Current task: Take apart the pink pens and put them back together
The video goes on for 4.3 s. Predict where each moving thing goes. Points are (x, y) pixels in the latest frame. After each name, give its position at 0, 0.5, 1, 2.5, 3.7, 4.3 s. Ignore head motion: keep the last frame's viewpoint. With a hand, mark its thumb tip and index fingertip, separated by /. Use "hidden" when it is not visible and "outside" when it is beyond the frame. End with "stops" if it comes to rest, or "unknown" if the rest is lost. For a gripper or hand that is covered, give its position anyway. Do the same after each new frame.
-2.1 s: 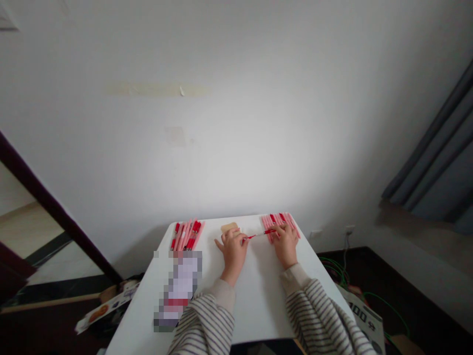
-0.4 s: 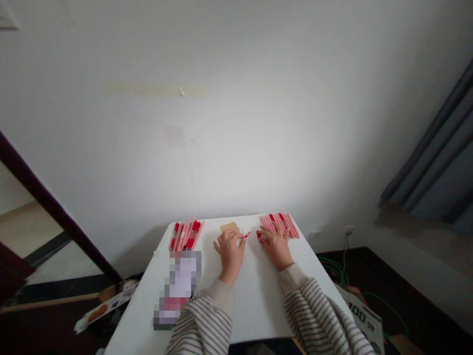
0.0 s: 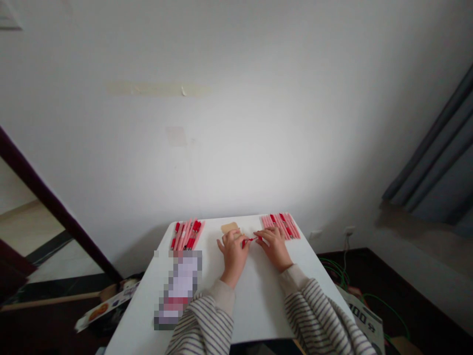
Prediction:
right hand: (257, 239)/(254, 233) (259, 237)/(256, 238) (263, 235)/(260, 235) (266, 236)/(262, 234) (266, 239)/(262, 236) (263, 234)/(259, 235)

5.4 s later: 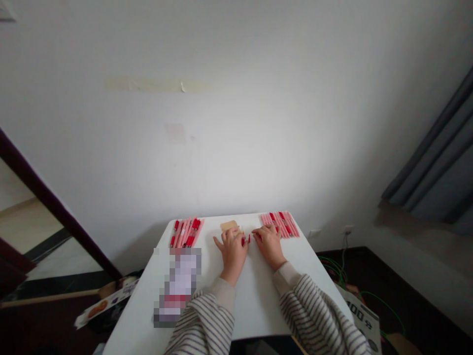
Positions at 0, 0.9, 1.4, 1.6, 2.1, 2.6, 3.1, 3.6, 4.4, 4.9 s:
pink pen barrel: (242, 240) (240, 239) (237, 239) (235, 239) (231, 238) stops
red pen grip sleeve: (243, 242) (241, 239) (241, 239) (240, 238) (235, 236) (233, 237) (234, 235) (234, 241) stops
left hand: (246, 241)/(245, 238) (242, 241)/(242, 239) (240, 240)/(240, 238) (238, 240)/(238, 238) (233, 239)/(233, 238) (230, 239)/(232, 238) (231, 239)/(230, 237) (233, 241)/(231, 239) (232, 242)/(230, 240) (240, 242)/(240, 241)
right hand: (255, 234)/(252, 233) (260, 233)/(257, 226) (260, 234)/(258, 234) (263, 232)/(261, 234) (267, 231)/(264, 232) (267, 231)/(265, 232) (263, 232)/(261, 234) stops

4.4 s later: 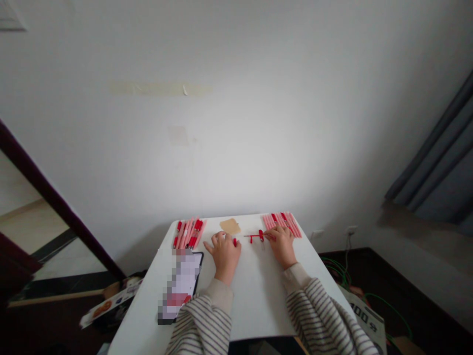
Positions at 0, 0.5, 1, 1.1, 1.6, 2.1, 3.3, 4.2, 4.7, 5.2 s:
pink pen barrel: (230, 237) (233, 237) (234, 237) (234, 237) (235, 237) (236, 238) (237, 239) (239, 241) (258, 239) (259, 239)
red pen grip sleeve: (235, 242) (238, 243) hidden hidden hidden hidden (241, 242) (242, 238) (253, 240) (254, 240)
left hand: (235, 242)/(232, 240) (243, 242)/(243, 241) (241, 243)/(241, 243) (241, 243)/(241, 243) (243, 244)/(241, 239) (246, 243)/(245, 243) (243, 244)/(241, 243) (241, 239)/(239, 237) (249, 243)/(249, 240) (247, 240)/(250, 238)

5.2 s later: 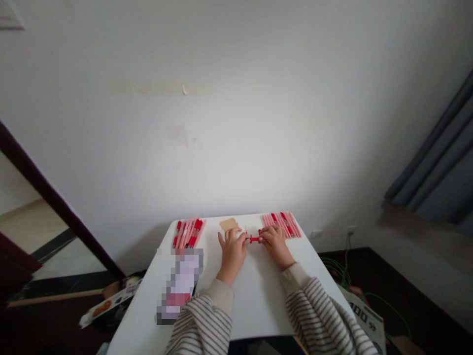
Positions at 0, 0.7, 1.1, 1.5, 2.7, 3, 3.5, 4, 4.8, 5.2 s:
silver pen tip cone: (247, 240) (247, 238) (247, 239) (246, 240) (235, 240) (234, 240) hidden hidden hidden hidden
left hand: (247, 240)/(250, 239) (248, 239)/(247, 238) (247, 239)/(248, 242) (248, 241)/(247, 240) (232, 243)/(236, 242) (233, 243)/(235, 241) (233, 247)/(231, 237) (231, 248)/(229, 236) (230, 253)/(225, 239) (237, 239)/(233, 225)

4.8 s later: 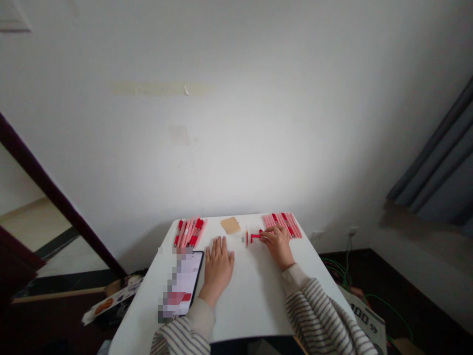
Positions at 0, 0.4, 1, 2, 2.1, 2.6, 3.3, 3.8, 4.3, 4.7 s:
red pen grip sleeve: (256, 236) (256, 236) (255, 235) (257, 233) (256, 233) (256, 232) (256, 233) (251, 240) (236, 237) (236, 239)
left hand: (230, 253)/(225, 238) (238, 239)/(234, 225) (233, 246)/(226, 232) (230, 241)/(230, 241) (230, 240)/(231, 239) (233, 238)/(237, 234) (229, 241)/(229, 237) (247, 242)/(248, 237) (235, 242)/(234, 239) (235, 245)/(232, 243)

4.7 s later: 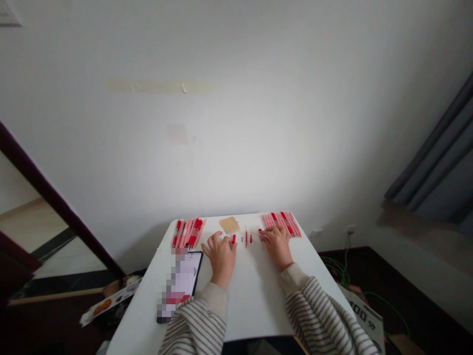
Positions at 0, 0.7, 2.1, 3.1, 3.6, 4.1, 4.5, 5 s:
left hand: (234, 244)/(231, 243) (234, 246)/(232, 242) (232, 246)/(226, 240) (230, 247)/(224, 241) (231, 247)/(226, 241) (235, 242)/(231, 236) (248, 238)/(247, 235) (248, 241)/(249, 236)
right hand: (262, 235)/(259, 233) (246, 239)/(246, 238) (251, 238)/(250, 235) (265, 237)/(263, 232) (257, 240)/(252, 237) (259, 235)/(255, 230) (265, 231)/(262, 230) (266, 231)/(266, 231)

